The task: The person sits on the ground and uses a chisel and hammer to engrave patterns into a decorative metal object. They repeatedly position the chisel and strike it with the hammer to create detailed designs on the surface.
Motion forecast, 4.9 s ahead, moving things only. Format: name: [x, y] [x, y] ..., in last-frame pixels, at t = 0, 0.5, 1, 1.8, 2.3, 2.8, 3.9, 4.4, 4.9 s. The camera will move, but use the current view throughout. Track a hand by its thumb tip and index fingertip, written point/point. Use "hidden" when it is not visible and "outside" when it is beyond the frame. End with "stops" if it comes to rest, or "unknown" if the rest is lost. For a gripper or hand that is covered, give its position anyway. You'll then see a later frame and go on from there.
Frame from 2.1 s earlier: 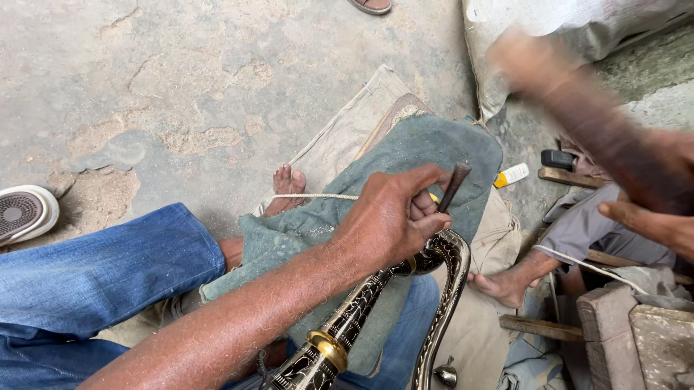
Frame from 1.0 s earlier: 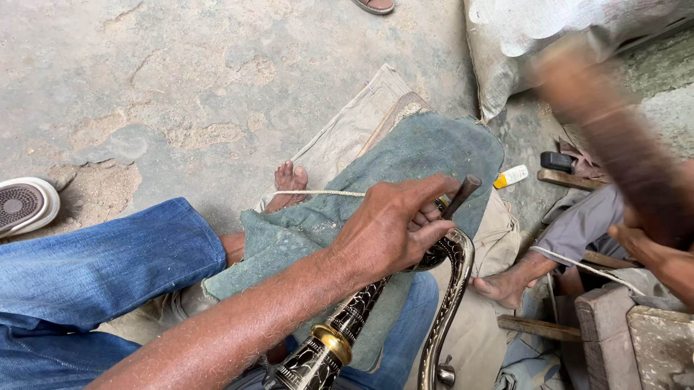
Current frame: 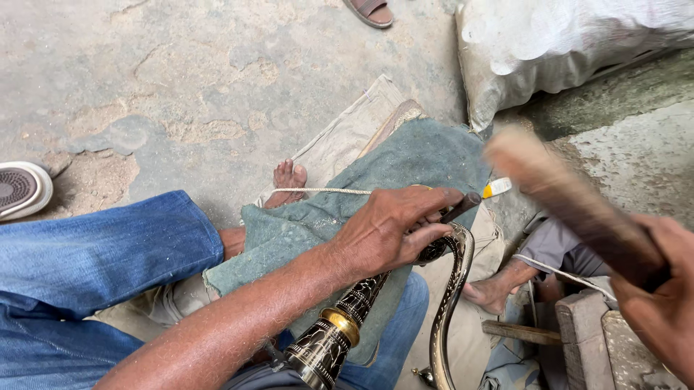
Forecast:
metal chisel: [460, 209] [459, 218] [458, 220] [433, 168] [445, 177] [438, 171] [445, 179] [445, 181] [447, 189]
wooden mallet stick: [578, 208] [591, 221] [656, 215] [666, 151] [536, 164] [635, 171] [597, 120] [540, 186] [550, 171]
left hand: [450, 237]/[460, 199] [452, 242]/[460, 207] [448, 243]/[459, 210] [437, 194]/[429, 171] [443, 203]/[443, 168] [439, 201]/[436, 167] [442, 207]/[443, 172] [442, 210]/[440, 177] [449, 219]/[449, 182]
right hand: [601, 269]/[611, 245] [611, 269]/[620, 241] [619, 285]/[620, 244] [598, 225]/[618, 204] [574, 209]/[576, 187] [592, 167]/[579, 154] [582, 210]/[576, 192] [579, 220]/[578, 191] [604, 236]/[590, 226]

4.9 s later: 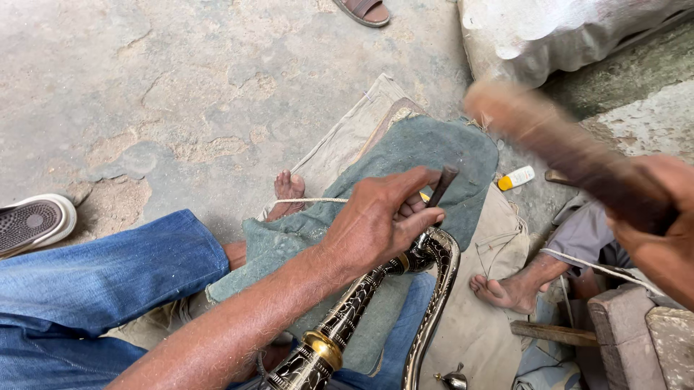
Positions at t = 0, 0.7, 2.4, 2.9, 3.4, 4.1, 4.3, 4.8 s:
metal chisel: [440, 188] [438, 199] [438, 221] [334, 213] [186, 233] [376, 219] [367, 228] hidden
wooden mallet stick: [571, 157] [658, 125] [606, 192] [554, 248] [419, 327] [515, 273] [453, 265] [434, 245]
left hand: [444, 220]/[442, 181] [439, 227]/[437, 191] [436, 247]/[435, 219] [366, 226]/[357, 200] [208, 246]/[205, 223] [377, 242]/[388, 218] [373, 245]/[384, 220] [376, 249]/[385, 232]
right hand: [640, 224]/[623, 214] [616, 231]/[620, 216] [613, 265]/[623, 243] [496, 279]/[509, 267] [389, 350]/[397, 343] [459, 338]/[472, 317] [512, 323]/[518, 292] [503, 300]/[505, 274]

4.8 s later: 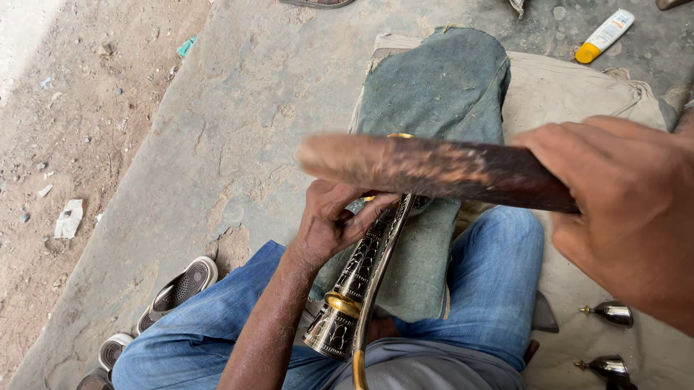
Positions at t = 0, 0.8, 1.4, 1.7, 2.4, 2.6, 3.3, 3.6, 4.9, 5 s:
wooden mallet stick: [445, 171] [424, 167] [446, 138] [480, 154] [533, 81] [523, 96] [509, 127] [533, 95] [515, 140] [527, 78]
left hand: [394, 201]/[391, 182] [390, 198]/[388, 179] [406, 197]/[402, 175] [411, 194]/[410, 158] [412, 194]/[411, 157] [410, 192]/[410, 157] [410, 191]/[409, 152] [409, 193]/[406, 155] [405, 191]/[400, 164] [403, 191]/[401, 164]
right hand: [554, 194]/[537, 164] [527, 197]/[519, 157] [541, 181]/[525, 140] [563, 180]/[552, 134] [593, 151]/[568, 106] [605, 162]/[565, 108] [615, 156]/[578, 118] [605, 145]/[583, 113] [608, 141]/[587, 96] [605, 138]/[584, 95]

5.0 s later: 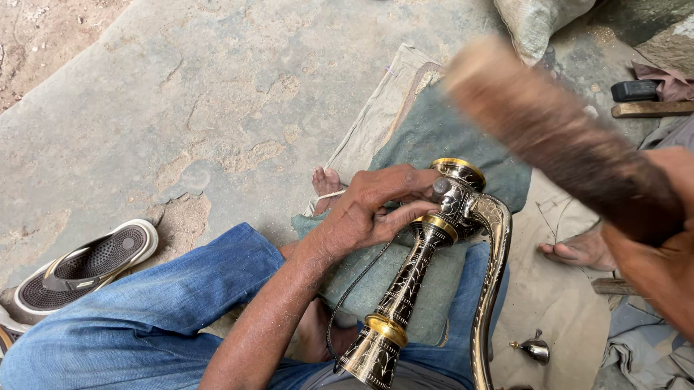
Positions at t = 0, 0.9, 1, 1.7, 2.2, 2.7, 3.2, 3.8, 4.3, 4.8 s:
metal chisel: [439, 188] [430, 189] [429, 189] [420, 188] [414, 188] [324, 162] [303, 306] [298, 323] [375, 370] outside
wooden mallet stick: [564, 143] [517, 196] [517, 176] [517, 193] [497, 144] [598, 228] hidden hidden hidden hidden
engraved metal ewer: [420, 256] [420, 256] [420, 256] [420, 256] [420, 256] [420, 256] [411, 244] [403, 231] [426, 263] [433, 268]
left hand: [433, 214]/[441, 187] [428, 215]/[427, 189] [426, 213]/[424, 185] [426, 213]/[424, 190] [418, 210]/[417, 181] [346, 186]/[329, 163] [337, 318]/[332, 296] [358, 303]/[333, 304] [413, 356]/[392, 366] outside
right hand: [611, 215]/[611, 175] [608, 211]/[607, 167] [610, 212]/[605, 168] [621, 210]/[607, 163] [609, 182]/[598, 155] [544, 225]/[562, 206] [456, 270]/[465, 252] [368, 353]/[371, 292] [376, 379]/[371, 365] outside/[412, 373]

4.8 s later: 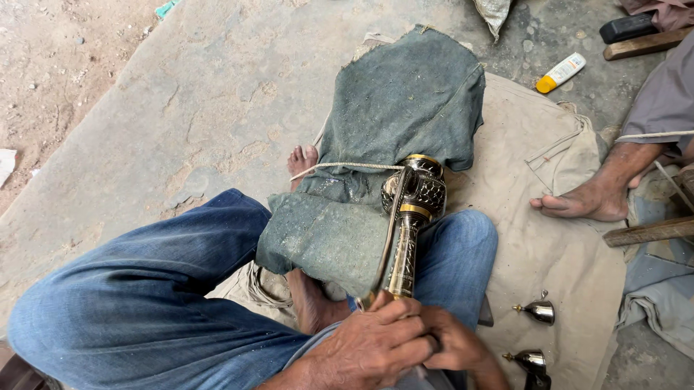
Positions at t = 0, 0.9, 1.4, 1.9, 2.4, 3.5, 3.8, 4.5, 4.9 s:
metal chisel: [429, 343] [410, 141] [450, 161] [457, 169] [458, 176] [456, 175] [455, 178] [456, 187] [459, 189]
wooden mallet stick: hidden [478, 241] [550, 248] [565, 231] [563, 239] [577, 239] [545, 250] [601, 270] [605, 272]
left hand: [407, 369]/[423, 348] [419, 170]/[418, 154] [436, 185]/[458, 155] [434, 190]/[463, 160] [430, 194]/[465, 166] [428, 192]/[460, 165] [427, 192]/[462, 165] [431, 196]/[460, 176] [428, 194]/[464, 177]
right hand: [417, 360]/[405, 339] [470, 214]/[514, 188] [489, 285]/[502, 275] [534, 263]/[549, 241] [537, 278]/[550, 261] [528, 288]/[545, 275] [526, 293]/[539, 276] [542, 288]/[561, 294] [547, 282]/[562, 285]

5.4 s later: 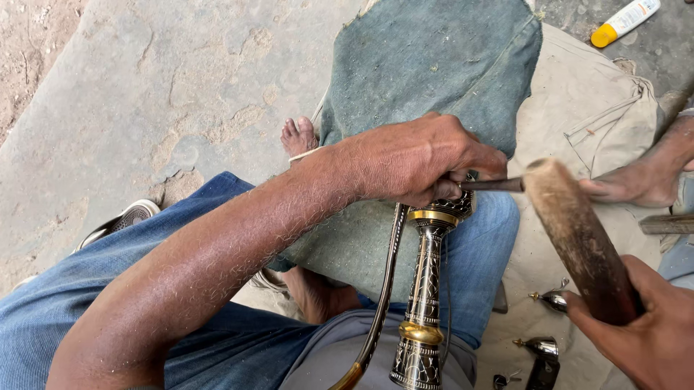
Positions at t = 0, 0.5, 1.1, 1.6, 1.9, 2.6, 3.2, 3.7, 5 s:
metal chisel: [491, 185] [491, 183] [481, 202] [477, 205] [472, 182] [468, 192] [460, 196] [457, 205] [484, 208]
wooden mallet stick: [582, 241] [631, 258] [587, 264] [585, 275] [634, 275] [606, 254] [567, 265] [536, 278] [599, 268]
left hand: [461, 188]/[500, 172] [458, 190]/[499, 165] [465, 197]/[490, 190] [465, 203]/[498, 192] [455, 200]/[456, 178] [452, 204]/[473, 179] [447, 204]/[466, 179] [446, 207]/[465, 196] [470, 217]/[492, 192]
right hand: [566, 302]/[586, 285] [572, 302]/[597, 280] [556, 315]/[587, 295] [565, 312]/[593, 304] [588, 315]/[608, 279] [567, 321]/[597, 292] [547, 326]/[584, 306] [539, 330]/[575, 303] [577, 315]/[612, 293]

